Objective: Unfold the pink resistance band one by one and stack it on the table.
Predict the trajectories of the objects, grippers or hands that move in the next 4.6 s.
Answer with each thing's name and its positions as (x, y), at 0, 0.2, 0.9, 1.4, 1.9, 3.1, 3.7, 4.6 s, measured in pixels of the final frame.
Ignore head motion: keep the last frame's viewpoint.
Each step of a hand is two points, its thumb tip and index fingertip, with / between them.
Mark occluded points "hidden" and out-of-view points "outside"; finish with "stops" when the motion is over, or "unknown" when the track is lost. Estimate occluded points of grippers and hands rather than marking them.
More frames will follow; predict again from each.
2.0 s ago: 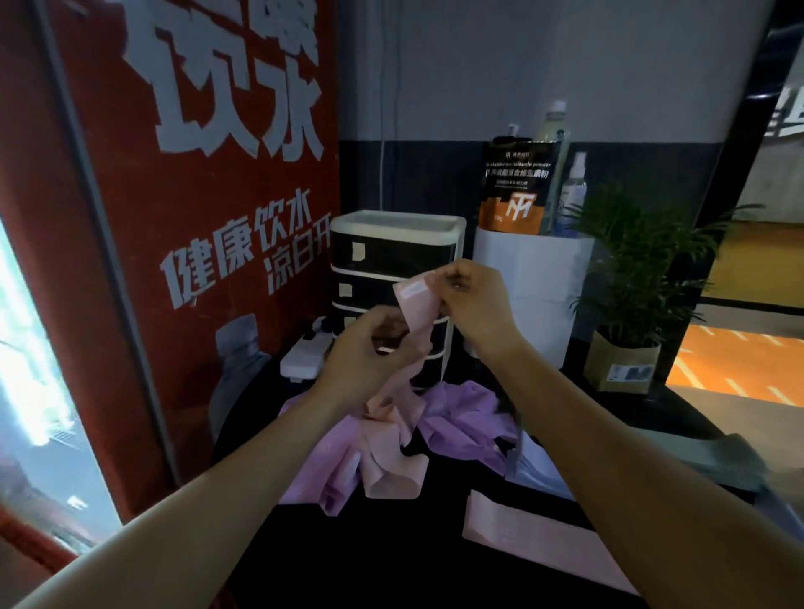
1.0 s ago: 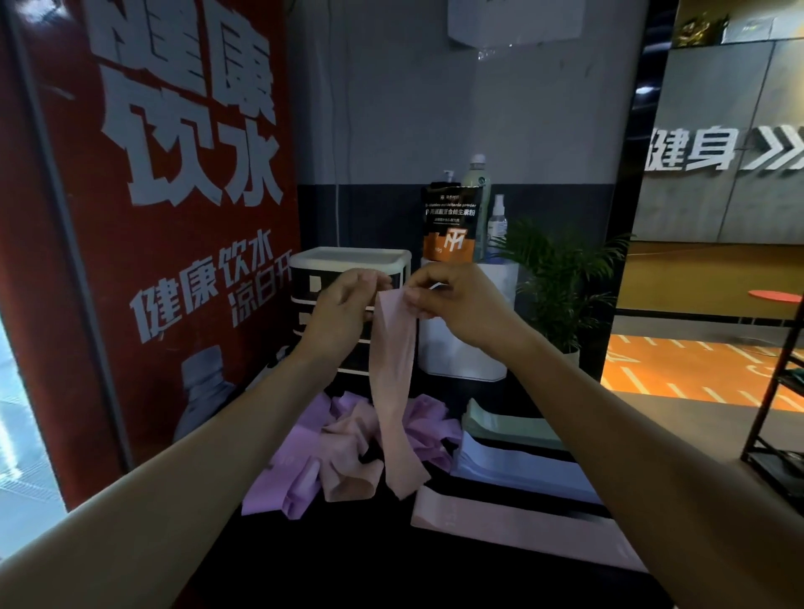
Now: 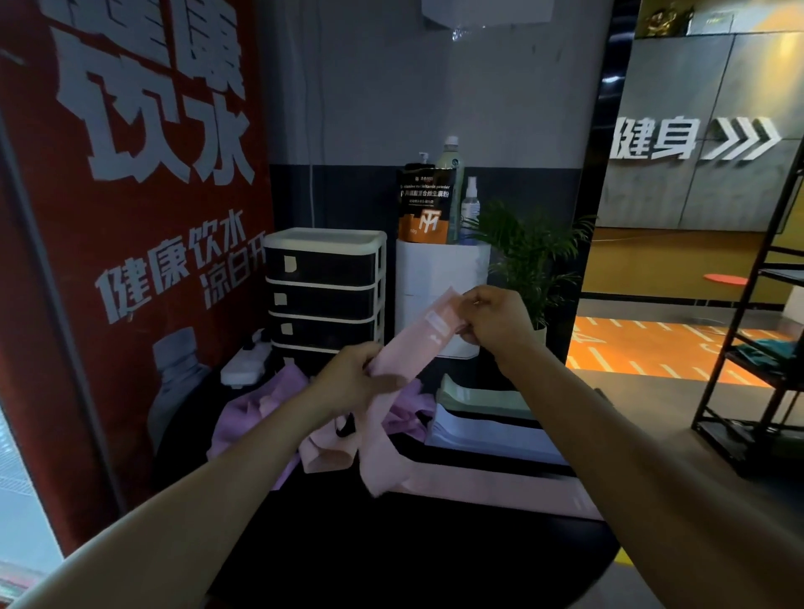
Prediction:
pink resistance band: (387, 380) (396, 380) (408, 375) (421, 393) (448, 404) (496, 484) (498, 489) (479, 488)
left hand: (406, 380)/(399, 365) (391, 402)/(379, 393) (346, 365)/(352, 372) (337, 420)/(349, 414) (359, 418)/(371, 407) (403, 451)/(392, 458) (405, 465)/(393, 467) (403, 464)/(397, 456)
right hand: (458, 305)/(454, 312) (491, 316)/(484, 324) (498, 341)/(492, 348) (526, 350)/(521, 353) (559, 384)/(550, 384) (610, 480)/(613, 495) (538, 479)/(543, 459) (495, 494)/(487, 483)

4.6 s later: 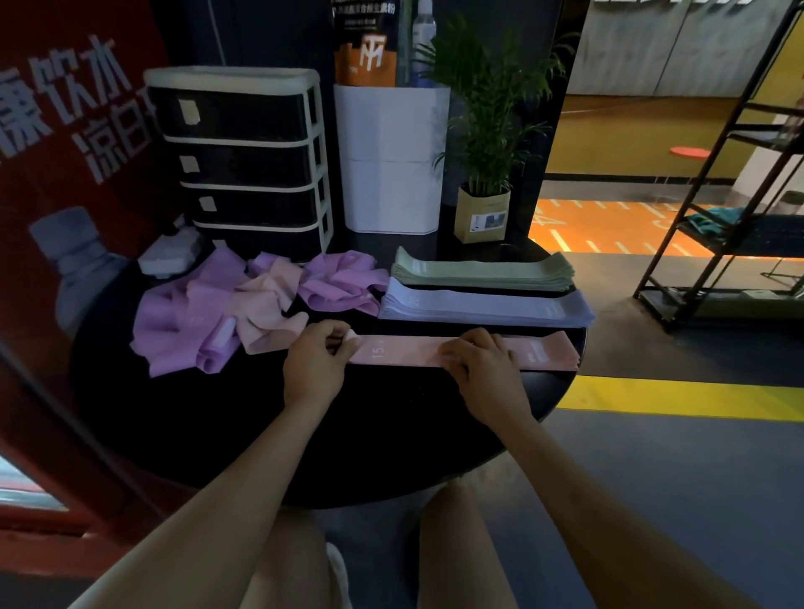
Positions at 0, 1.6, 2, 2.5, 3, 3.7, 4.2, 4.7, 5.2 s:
pink resistance band: (433, 352) (455, 350) stops
pink resistance band: (264, 319) (253, 269) (267, 245) (294, 257) (283, 280) (306, 314) (331, 322) (265, 358) (295, 367)
left hand: (355, 337)/(348, 330) (246, 321)/(244, 305) (299, 262)/(279, 233) (259, 236)/(264, 220) (290, 325)/(278, 271) (245, 253)/(241, 277) (300, 270)/(310, 278) (297, 208)/(305, 213) (325, 203)/(315, 196)
right hand: (449, 355)/(442, 347) (305, 234)/(299, 242) (307, 181)/(313, 207) (338, 112)/(345, 129) (387, 139)/(393, 160) (390, 190)/(396, 212) (384, 195)/(390, 207) (310, 202)/(307, 210) (319, 191)/(317, 191)

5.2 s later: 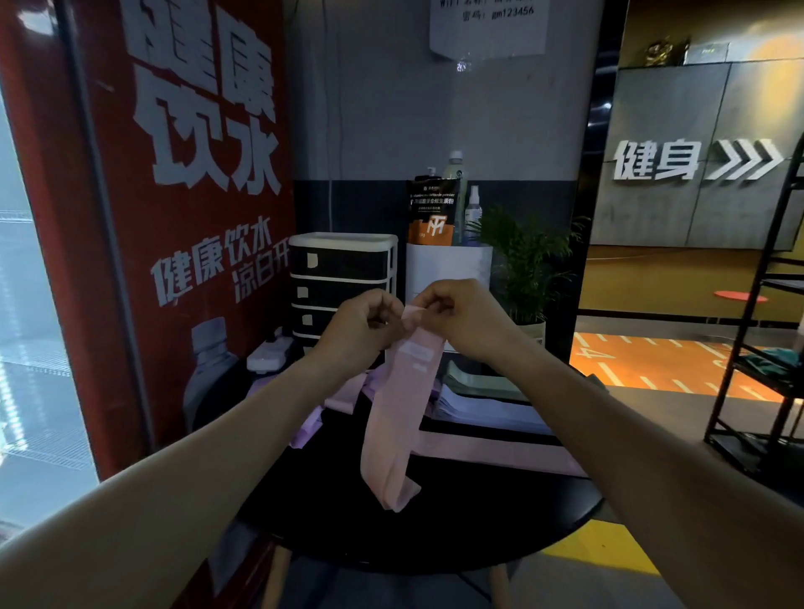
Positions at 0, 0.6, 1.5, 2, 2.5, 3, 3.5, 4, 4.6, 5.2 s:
pink resistance band: (398, 408) (461, 392) (496, 442) (497, 454) (477, 450) (474, 451) (472, 450) (490, 451) stops
pink resistance band: (345, 394) (345, 394) (345, 394) (345, 394) (345, 394) (345, 394) (345, 394) (345, 394) (344, 383) (357, 346)
left hand: (413, 320)/(408, 316) (421, 438)/(414, 431) (406, 414)/(404, 417) (411, 436)/(404, 432) (411, 435)/(404, 432) (417, 453)/(415, 418) (413, 449)/(413, 419) (395, 414)/(395, 402) (315, 400)/(311, 388) (327, 391)/(320, 381)
right hand: (410, 313)/(408, 313) (545, 329)/(540, 328) (598, 431)/(601, 426) (609, 452)/(606, 445) (478, 454)/(479, 439) (479, 455)/(473, 442) (482, 453)/(472, 442) (440, 412)/(433, 404) (343, 412)/(339, 398) (385, 315)/(378, 315)

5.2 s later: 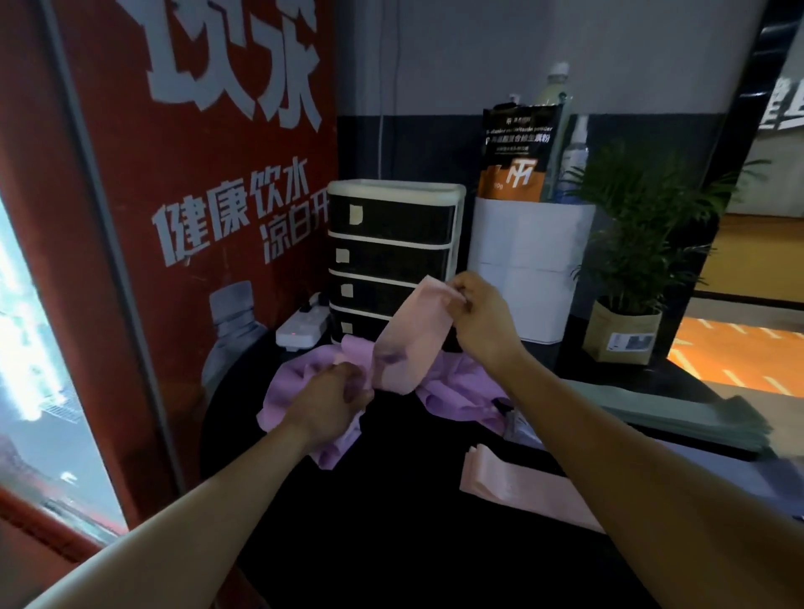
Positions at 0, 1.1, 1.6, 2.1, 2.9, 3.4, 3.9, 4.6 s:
pink resistance band: (412, 337) (468, 305) (402, 397) (444, 397) (468, 378) (510, 373) (503, 382) (494, 441)
left hand: (368, 390)/(360, 373) (401, 323)/(411, 330) (417, 254)/(433, 246) (462, 268)/(448, 239) (474, 392)/(472, 356) (432, 433)/(427, 454) (362, 389)/(369, 387) (497, 347)/(479, 316)
right hand: (453, 297)/(443, 296) (549, 231)/(543, 222) (469, 259)/(460, 263) (471, 255)/(477, 255) (521, 236)/(508, 241) (629, 281)/(611, 294) (650, 336)/(640, 358) (523, 299)/(523, 309)

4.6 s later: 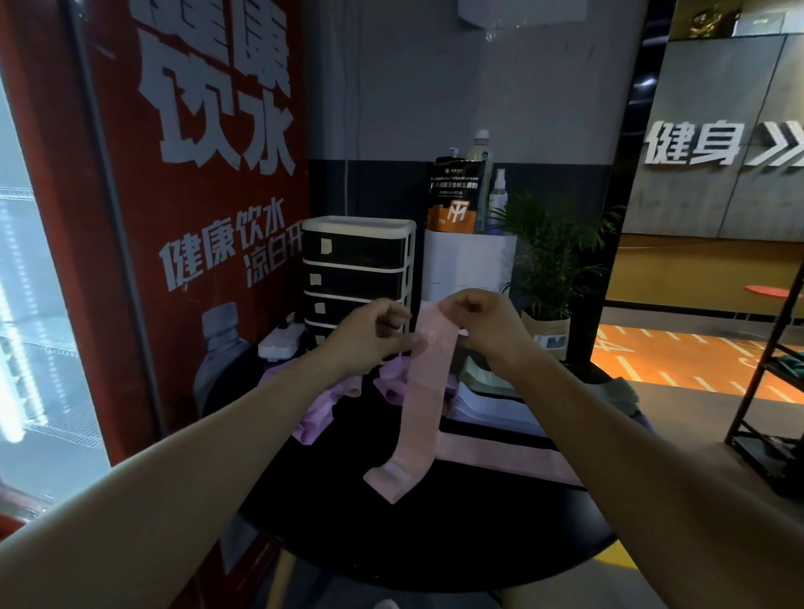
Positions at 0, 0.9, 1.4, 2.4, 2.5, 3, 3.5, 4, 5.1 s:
pink resistance band: (423, 402) (487, 330) (507, 406) (507, 455) (508, 455) (487, 452) (486, 451) (486, 453) (512, 467)
left hand: (423, 338)/(413, 319) (442, 260)/(440, 248) (425, 374)/(421, 367) (427, 439)/(423, 428) (426, 438)/(423, 427) (430, 439)/(427, 426) (422, 441)/(430, 414) (431, 459)/(436, 416) (364, 384)/(367, 369)
right hand: (441, 306)/(438, 311) (534, 400)/(539, 393) (624, 442)/(634, 442) (631, 465)/(629, 439) (591, 452)/(586, 423) (488, 459)/(485, 443) (481, 463)/(484, 433) (473, 462)/(473, 430) (392, 383)/(391, 382)

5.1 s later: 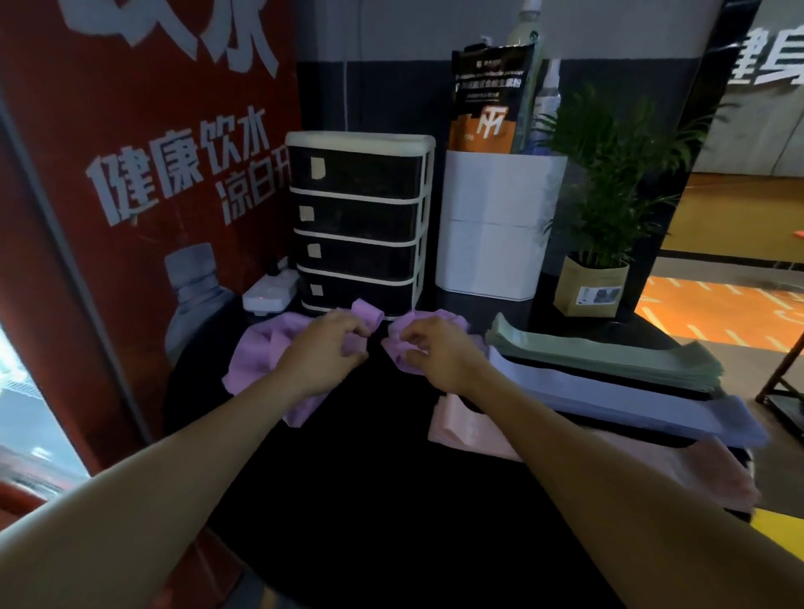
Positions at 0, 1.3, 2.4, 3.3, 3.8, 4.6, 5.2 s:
pink resistance band: hidden (347, 281) (383, 296) (427, 301) (547, 356) (582, 445) (576, 451)
left hand: (368, 349)/(372, 329) (319, 268)/(315, 275) (378, 195)/(387, 203) (467, 249)/(474, 230) (435, 390)/(428, 382) (451, 390)/(442, 404) (454, 410)/(441, 410)
right hand: (405, 348)/(403, 346) (393, 216)/(384, 210) (419, 177)/(393, 173) (472, 180)/(472, 178) (695, 292)/(689, 294) (730, 434)/(733, 459) (741, 461)/(742, 472)

